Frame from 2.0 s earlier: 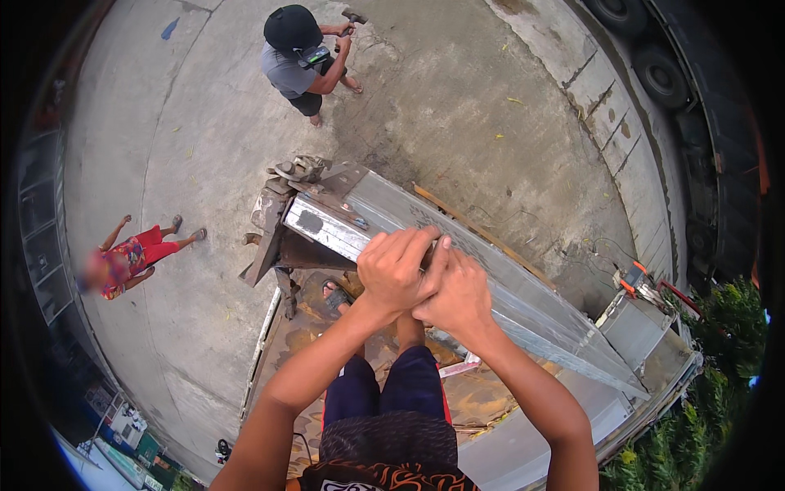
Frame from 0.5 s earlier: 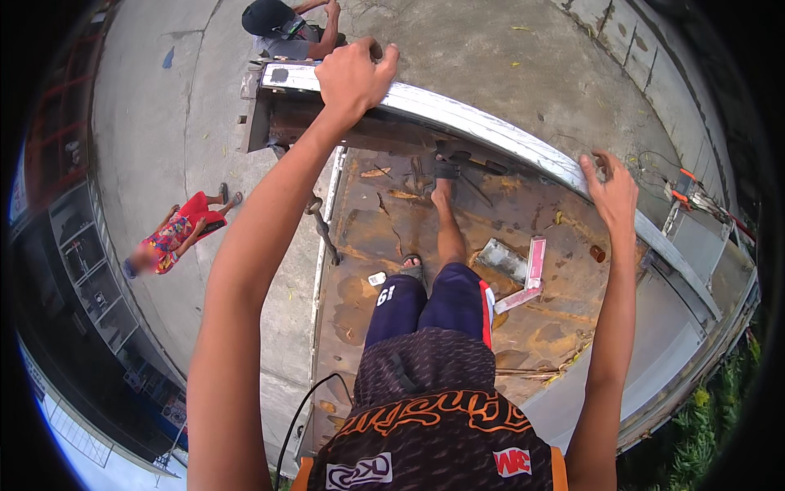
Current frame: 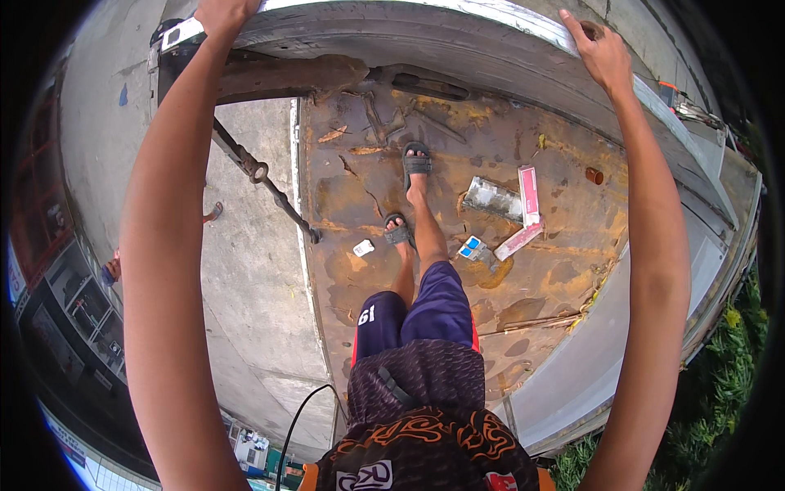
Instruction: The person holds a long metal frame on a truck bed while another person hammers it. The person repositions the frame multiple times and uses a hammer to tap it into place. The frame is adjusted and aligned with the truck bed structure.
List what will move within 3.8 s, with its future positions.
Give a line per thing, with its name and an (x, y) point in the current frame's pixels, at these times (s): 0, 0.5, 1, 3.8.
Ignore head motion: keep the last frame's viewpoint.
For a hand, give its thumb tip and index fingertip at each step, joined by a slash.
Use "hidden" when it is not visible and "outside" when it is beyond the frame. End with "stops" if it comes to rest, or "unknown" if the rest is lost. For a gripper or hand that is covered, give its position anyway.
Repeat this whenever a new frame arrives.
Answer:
long aluminium truck side panel: (435, 39) (479, 73) (482, 68) (509, 83)

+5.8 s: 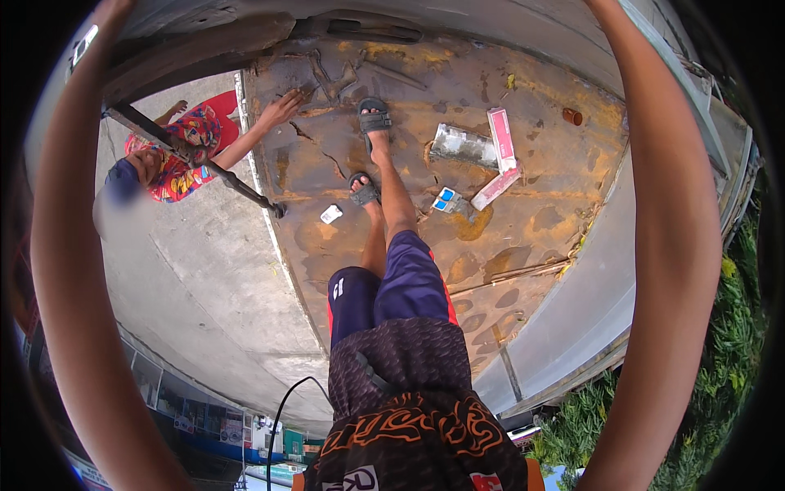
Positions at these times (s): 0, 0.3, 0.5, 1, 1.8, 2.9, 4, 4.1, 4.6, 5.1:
long aluminium truck side panel: (491, 18) outside outside outside outside outside outside outside outside outside

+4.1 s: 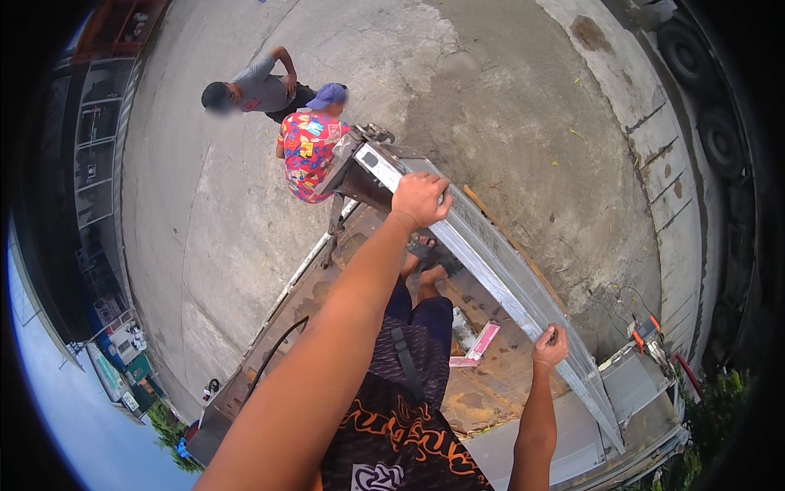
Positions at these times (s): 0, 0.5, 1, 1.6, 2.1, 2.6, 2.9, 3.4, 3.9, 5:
long aluminium truck side panel: (503, 270) (518, 244) (501, 238) (507, 264) (482, 252) (493, 260) (493, 260) (493, 263) (499, 267) (542, 316)
left hand: (445, 194)/(440, 191) (498, 196)/(489, 188) (513, 201)/(507, 189) (487, 201)/(479, 193) (462, 194)/(451, 189) (449, 195)/(441, 189) (446, 194)/(440, 188) (447, 193)/(439, 188) (448, 195)/(440, 191) (426, 178)/(424, 175)
right hand: (551, 326)/(550, 326) (585, 318)/(583, 322) (586, 301)/(596, 306) (555, 296)/(555, 308) (535, 292)/(534, 301) (528, 295)/(526, 301) (526, 293)/(525, 298) (527, 294)/(528, 295) (533, 299)/(531, 303) (516, 290)/(516, 294)

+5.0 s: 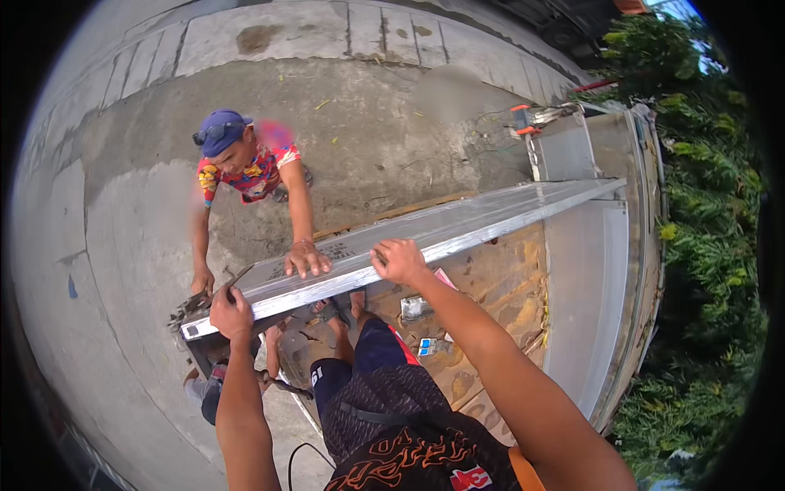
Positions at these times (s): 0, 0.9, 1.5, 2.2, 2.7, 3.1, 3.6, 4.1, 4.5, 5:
long aluminium truck side panel: (411, 236) (348, 265) (381, 247) (383, 246) (376, 243) (379, 241) (423, 231) (474, 213) (463, 226) (465, 217)
left hand: (233, 287)/(232, 286) (276, 271)/(262, 264) (380, 281)/(359, 258) (378, 292)/(360, 260) (376, 286)/(362, 267) (372, 280)/(361, 270) (369, 281)/(353, 265) (350, 278)/(325, 264) (340, 276)/(322, 264) (347, 275)/(322, 267)
right hand: (372, 252)/(378, 253) (367, 244)/(374, 239) (480, 227)/(488, 213) (485, 228)/(489, 218) (487, 246)/(492, 219) (491, 243)/(496, 218) (481, 242)/(491, 220) (464, 242)/(481, 222) stops

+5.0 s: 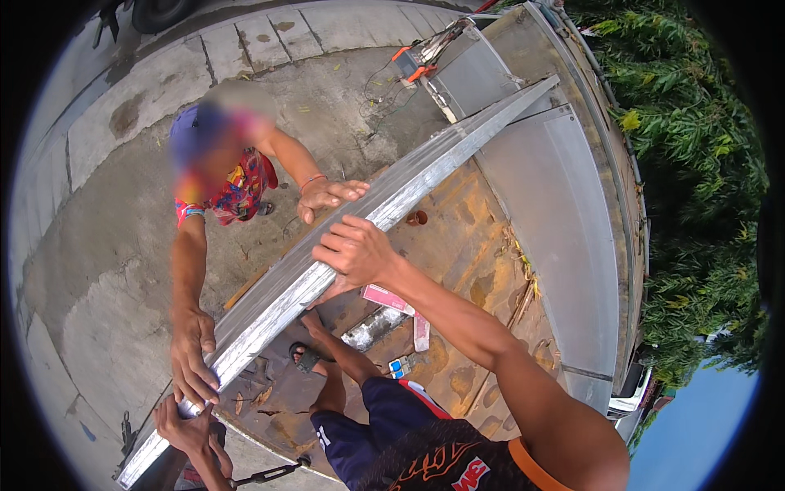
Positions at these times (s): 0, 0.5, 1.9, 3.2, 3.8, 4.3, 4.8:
long aluminium truck side panel: (316, 252) (306, 269) (478, 115) (478, 125) (493, 130) (496, 134) (494, 125)
left hand: (208, 397)/(178, 400) (195, 392)/(169, 389) (396, 159)/(362, 163) (491, 103)/(471, 119) (511, 102)/(486, 119) (517, 102)/(494, 115) (506, 104)/(488, 113)
right hand: (315, 303)/(329, 257) (305, 301)/(317, 247) (517, 83)/(503, 77) (523, 99)/(516, 95) (534, 98)/(521, 94) (536, 102)/(521, 93) (551, 62)/(547, 73)

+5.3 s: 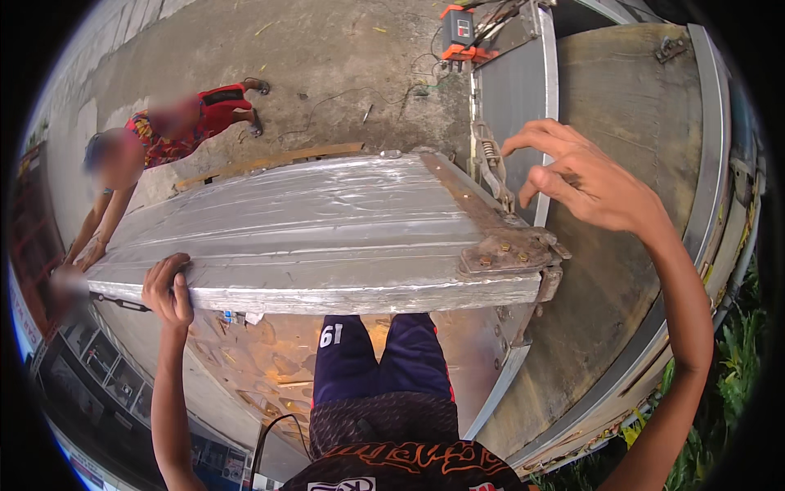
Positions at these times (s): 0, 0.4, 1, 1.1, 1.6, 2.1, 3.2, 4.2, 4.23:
long aluminium truck side panel: (319, 233) (240, 253) (164, 256) (164, 251) (178, 249) (220, 244) (165, 247) stops
left hand: (182, 272)/(183, 257) (204, 265)/(197, 256) (220, 260)/(210, 250) (225, 260)/(213, 250) (232, 264)/(221, 253) (213, 262)/(207, 250) (233, 265)/(223, 259) stops
right hand: (530, 178)/(536, 194) (364, 326)/(379, 296) (348, 255)/(368, 241) (356, 254)/(374, 241) (354, 260)/(374, 248) (342, 257)/(365, 254) (385, 251)/(407, 233) (402, 242)/(420, 227) (402, 242)/(420, 226)

